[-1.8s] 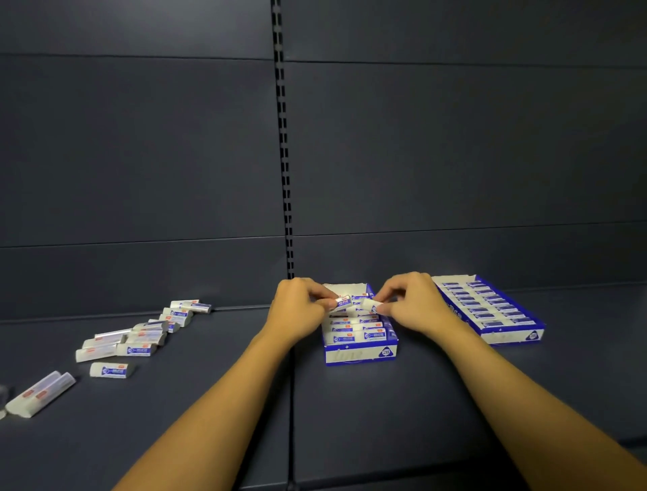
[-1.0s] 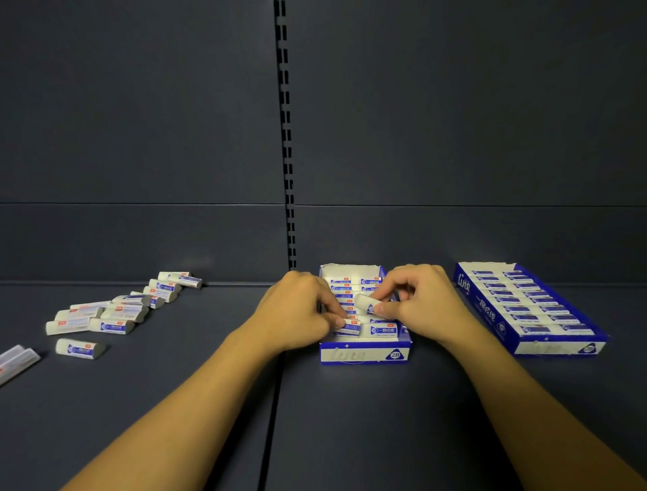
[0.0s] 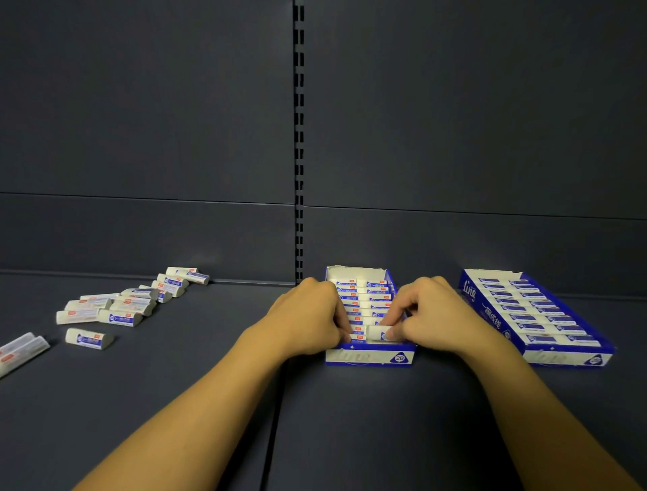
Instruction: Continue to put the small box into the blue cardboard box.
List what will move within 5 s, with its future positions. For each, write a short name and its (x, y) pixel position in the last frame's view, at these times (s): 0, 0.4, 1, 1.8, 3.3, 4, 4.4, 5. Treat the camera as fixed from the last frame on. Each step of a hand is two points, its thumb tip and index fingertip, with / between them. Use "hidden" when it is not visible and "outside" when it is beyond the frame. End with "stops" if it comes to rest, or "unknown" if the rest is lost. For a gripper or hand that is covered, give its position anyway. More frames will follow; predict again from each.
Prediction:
left hand: (349, 333)/(348, 329) (350, 335)/(350, 327) (351, 335)/(349, 329) (352, 334)/(349, 328) (82, 340)/(70, 311) outside outside (78, 334)/(96, 314)
right hand: (384, 332)/(380, 319) (384, 336)/(379, 322) (385, 338)/(378, 327) (383, 338)/(383, 330) (252, 321)/(251, 306) (84, 352)/(99, 337) (112, 327)/(116, 314) (158, 288)/(152, 278)

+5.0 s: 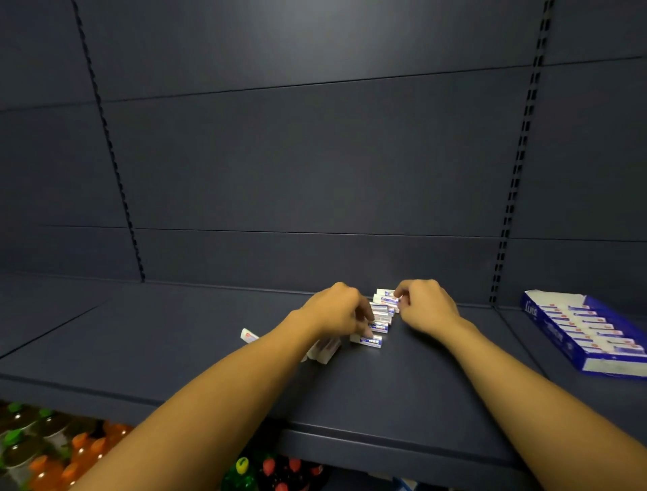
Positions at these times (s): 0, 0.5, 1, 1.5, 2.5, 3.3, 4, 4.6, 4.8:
small white box with blue label: (367, 341) (359, 304) (323, 292) (333, 292) (436, 307) (538, 336) (572, 298) (581, 306) (594, 310)
small white box with blue label: (378, 328) (378, 328) (368, 326) (379, 333) (529, 327) outside outside (621, 306) (623, 309)
left hand: (369, 334)/(370, 321) (352, 307)/(352, 300) (319, 292)/(320, 290) (329, 292)/(329, 289) (428, 307)/(428, 305) (527, 336)/(525, 330) (569, 302)/(564, 299) (577, 307)/(576, 302) (588, 309)/(589, 303)
right hand: (407, 303)/(394, 296) (396, 316)/(387, 314) (372, 331)/(373, 324) (384, 334)/(383, 326) (546, 337)/(547, 330) outside outside (628, 310)/(630, 306) (630, 315)/(634, 309)

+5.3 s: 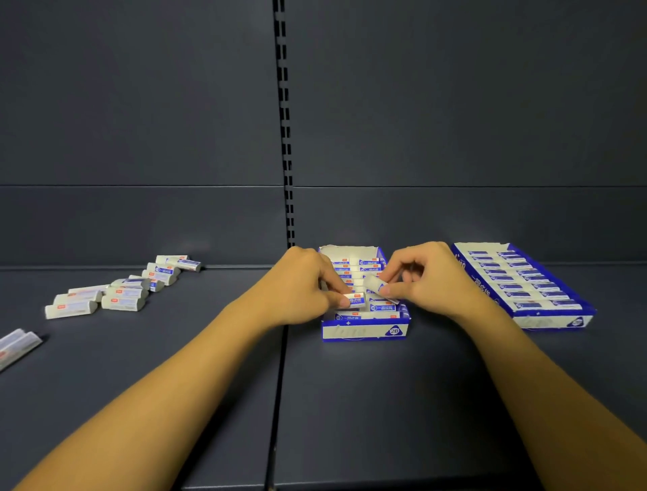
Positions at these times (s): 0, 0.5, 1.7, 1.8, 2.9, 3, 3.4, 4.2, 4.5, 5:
small white box with blue label: (352, 301) (356, 313) (348, 317) (349, 318) (349, 318) (350, 319) (340, 318) stops
small white box with blue label: (376, 285) (375, 291) (370, 317) (369, 318) (368, 318) (368, 318) (378, 318) stops
left hand: (348, 299)/(351, 291) (348, 307)/(355, 304) (335, 316)/(342, 306) (336, 316)/(342, 304) (338, 317)/(342, 312) (339, 316)/(342, 314) (333, 286)/(334, 283) (338, 300)/(337, 297) stops
right hand: (377, 289)/(381, 281) (377, 296)/(381, 288) (379, 315)/(373, 308) (379, 316)/(371, 309) (381, 318)/(373, 315) (379, 317)/(371, 314) (380, 292)/(377, 287) (377, 307)/(371, 295) (374, 308)/(370, 294) (378, 304)/(375, 298)

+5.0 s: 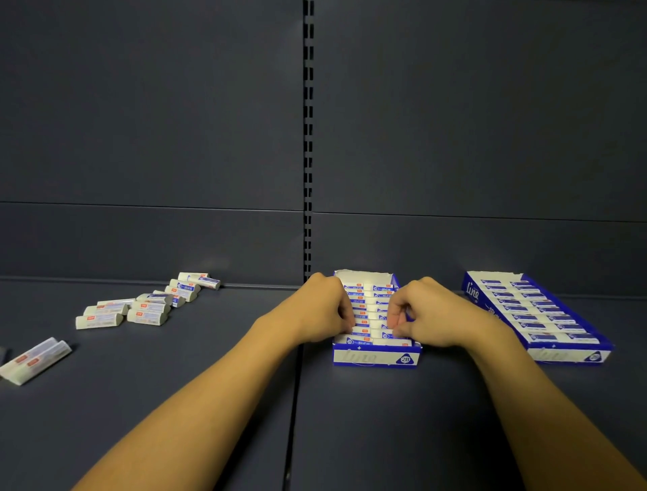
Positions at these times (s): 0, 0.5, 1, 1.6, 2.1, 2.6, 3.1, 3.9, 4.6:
left hand: (354, 320)/(351, 317) (353, 320)/(350, 321) (353, 322)/(350, 320) (354, 322)/(352, 321) (280, 277)/(288, 270) (150, 298)/(152, 291) outside (3, 323)/(32, 309) (88, 311)/(91, 312)
right hand: (392, 329)/(389, 323) (391, 323)/(386, 319) (384, 332)/(386, 324) (386, 322)/(384, 317) (376, 280)/(373, 267) (314, 297)/(314, 294) (171, 352)/(172, 351) (151, 311)/(157, 298) (173, 288)/(169, 278)

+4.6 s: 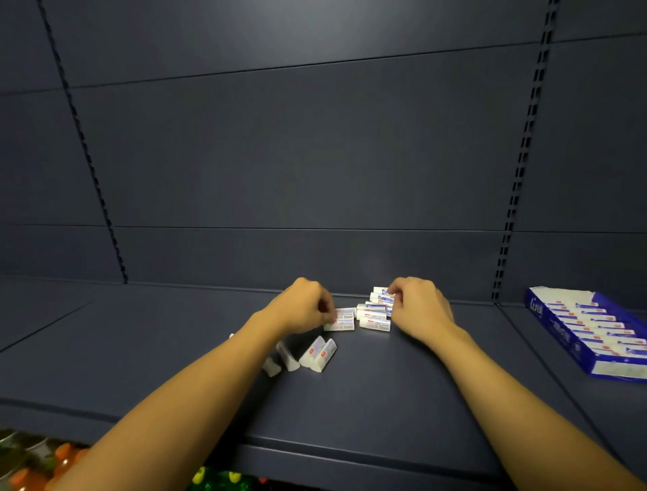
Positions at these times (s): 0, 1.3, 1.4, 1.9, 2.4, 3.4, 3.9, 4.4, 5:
small white box with blue label: (340, 326) (334, 320) (334, 320) (333, 316) (349, 294) (494, 336) (546, 336) (569, 290) (568, 285)
small white box with blue label: (375, 325) (369, 326) (373, 326) (371, 326) (402, 307) (608, 375) outside outside (620, 282)
left hand: (332, 315)/(332, 317) (323, 323)/(330, 314) (323, 321)/(330, 313) (321, 317)/(328, 309) (341, 297)/(349, 284) (479, 333)/(484, 318) (528, 330)/(528, 316) (559, 290)/(555, 277) (554, 284)/(555, 279)
right hand: (401, 299)/(390, 290) (383, 334)/(385, 329) (381, 338)/(379, 327) (366, 329)/(383, 324) (400, 314)/(402, 301) (627, 377)/(607, 360) outside outside (615, 287)/(615, 277)

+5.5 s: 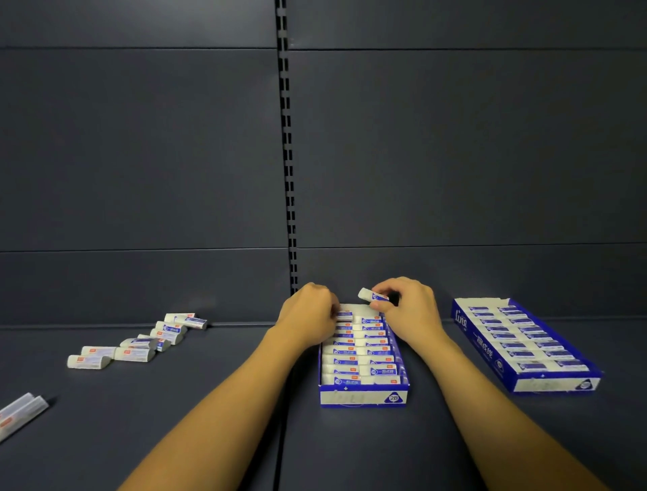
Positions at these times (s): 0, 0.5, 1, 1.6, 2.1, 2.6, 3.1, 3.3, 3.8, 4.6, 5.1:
small white box with blue label: (373, 297) (365, 311) (361, 317) (360, 317) (361, 318) (367, 318) hidden hidden hidden hidden hidden
left hand: (330, 314)/(336, 310) (323, 314)/(328, 309) (326, 316)/(330, 312) (326, 312)/(329, 312) (326, 317)/(332, 310) (285, 300)/(296, 296) (162, 331)/(164, 326) (89, 343)/(83, 353) outside (41, 350)/(57, 346) (68, 357)/(81, 352)
right hand: (372, 301)/(375, 289) (361, 312)/(365, 302) (360, 318)/(362, 307) (362, 318)/(365, 305) (361, 318)/(362, 302) (370, 290)/(366, 281) (306, 320)/(303, 310) (271, 330)/(269, 324) (117, 363)/(130, 353) (127, 336)/(127, 326) (139, 325)/(136, 315)

